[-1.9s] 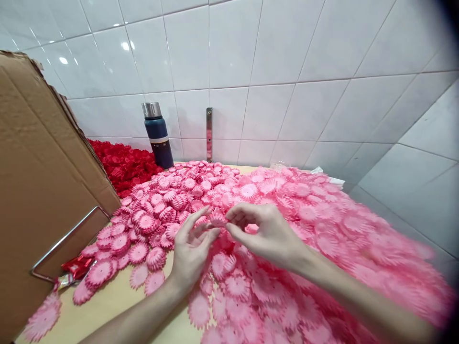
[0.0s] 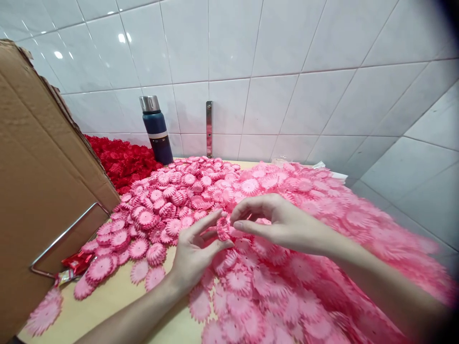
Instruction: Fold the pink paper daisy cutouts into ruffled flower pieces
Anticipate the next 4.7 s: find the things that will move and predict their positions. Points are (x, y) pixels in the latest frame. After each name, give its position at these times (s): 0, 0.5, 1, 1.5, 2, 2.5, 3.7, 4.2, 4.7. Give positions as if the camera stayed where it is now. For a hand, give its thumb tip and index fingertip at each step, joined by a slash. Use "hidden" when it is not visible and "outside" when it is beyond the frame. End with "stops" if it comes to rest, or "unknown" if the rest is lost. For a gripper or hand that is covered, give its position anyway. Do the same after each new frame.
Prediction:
left hand: (231, 240)/(223, 210) (235, 244)/(231, 217) (237, 248)/(231, 218) (235, 247)/(229, 217) (237, 249)/(232, 219) (233, 241)/(230, 219) (223, 227)/(217, 221) (229, 232)/(222, 224) (220, 229)/(217, 225)
right hand: (236, 226)/(232, 229) (231, 236)/(230, 234) (234, 236)/(233, 233) (234, 234)/(235, 231) (241, 235)/(238, 234) (249, 224)/(246, 224) (245, 229)/(236, 236) (226, 234)/(230, 237) (241, 224)/(245, 234)

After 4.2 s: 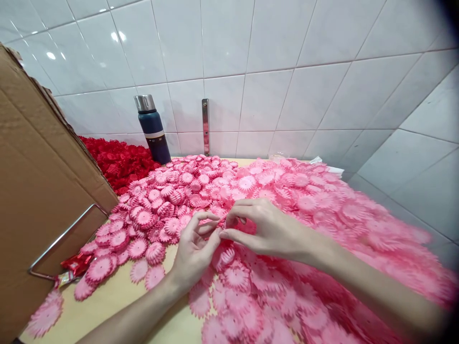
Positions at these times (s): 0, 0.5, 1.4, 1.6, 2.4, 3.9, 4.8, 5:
left hand: (226, 229)/(219, 222) (217, 226)/(214, 223) (222, 230)/(217, 211) (226, 236)/(217, 208) (227, 239)/(221, 215) (229, 239)/(222, 214) (228, 241)/(224, 216) (230, 243)/(223, 218)
right hand: (223, 231)/(227, 234) (238, 222)/(242, 231) (234, 231)/(229, 229) (235, 225)/(234, 229) (226, 232)/(228, 222) (239, 224)/(233, 226) (237, 230)/(232, 242) (239, 226)/(235, 233)

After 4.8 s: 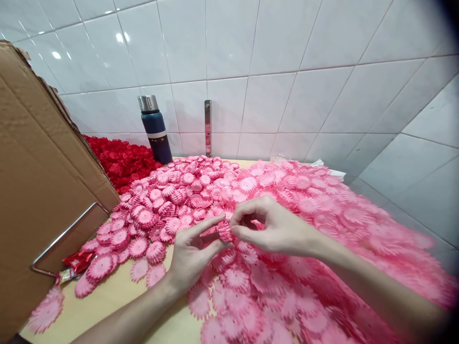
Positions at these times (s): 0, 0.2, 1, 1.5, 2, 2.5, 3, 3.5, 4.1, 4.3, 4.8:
small stack of pink daisy cutouts: (224, 230) (225, 228) (228, 237) (227, 238) (222, 233) (225, 233) (227, 236) stops
left hand: (229, 241)/(225, 216) (231, 244)/(224, 218) (234, 249)/(233, 236) (233, 246)/(228, 242) (230, 243)/(216, 218) (230, 245)/(224, 224) (232, 248)/(231, 229) (231, 247)/(228, 243) (234, 255)/(239, 246) (235, 255)/(239, 248) (229, 253)/(224, 225)
right hand: (238, 231)/(233, 242) (240, 226)/(236, 234) (240, 229)/(238, 238) (238, 225)/(240, 234) (253, 194)/(263, 198) (234, 232)/(233, 232) (240, 231)/(237, 229) (248, 222)/(242, 222) (237, 234)/(240, 239) (239, 237)/(246, 249) (260, 194)/(270, 199)

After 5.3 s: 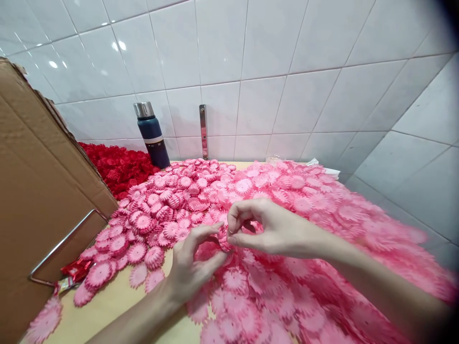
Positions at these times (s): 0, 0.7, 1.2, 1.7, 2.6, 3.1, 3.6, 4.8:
left hand: (222, 252)/(219, 230) (224, 254)/(224, 237) (229, 256)/(230, 247) (232, 257)/(231, 245) (229, 255)/(231, 247) (227, 254)/(221, 226) (224, 253)/(226, 234) (229, 257)/(231, 257)
right hand: (232, 240)/(233, 237) (233, 241)/(234, 237) (244, 234)/(239, 231) (242, 241)/(237, 242) (234, 236)/(232, 240) (249, 202)/(253, 203) (237, 234)/(231, 235) (250, 229)/(240, 235)

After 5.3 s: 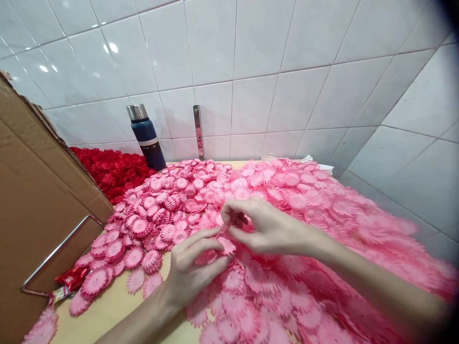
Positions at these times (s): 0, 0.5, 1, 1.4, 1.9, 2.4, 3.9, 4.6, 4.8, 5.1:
small stack of pink daisy cutouts: (226, 245) (226, 240) (223, 243) (224, 243) (225, 242) (225, 241) (226, 246) (223, 250) (219, 246) (215, 247)
left hand: (225, 255)/(224, 251) (225, 256)/(220, 235) (225, 257)/(224, 239) (225, 257)/(226, 238) (226, 257)/(226, 254) (224, 255)/(227, 242) (230, 262)/(232, 252) (233, 265)/(220, 235) (229, 261)/(215, 232) (225, 258)/(216, 230)
right hand: (234, 226)/(233, 230) (239, 222)/(238, 224) (232, 242)/(228, 240) (234, 239)/(229, 236) (235, 232)/(235, 229) (235, 235)/(233, 230) (233, 238)/(232, 243) (226, 243)/(222, 251) (224, 243)/(228, 251) (222, 241)/(226, 244)

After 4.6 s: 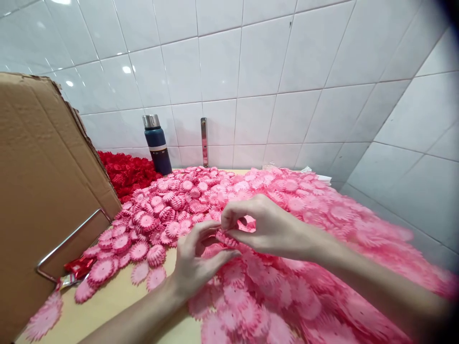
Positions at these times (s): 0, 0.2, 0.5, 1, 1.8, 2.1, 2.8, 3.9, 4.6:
left hand: (235, 255)/(224, 224) (231, 251)/(219, 222) (228, 248)/(221, 220) (226, 247)/(222, 222) (228, 249)/(230, 235) (228, 248)/(229, 228) (225, 244)/(222, 226) (226, 244)/(226, 226) (231, 248)/(232, 241)
right hand: (229, 231)/(226, 236) (228, 230)/(232, 235) (225, 230)/(229, 231) (227, 231)/(227, 225) (238, 223)/(235, 225) (238, 223)/(234, 226) (251, 198)/(244, 199) (243, 220)/(239, 224) (235, 233)/(231, 240)

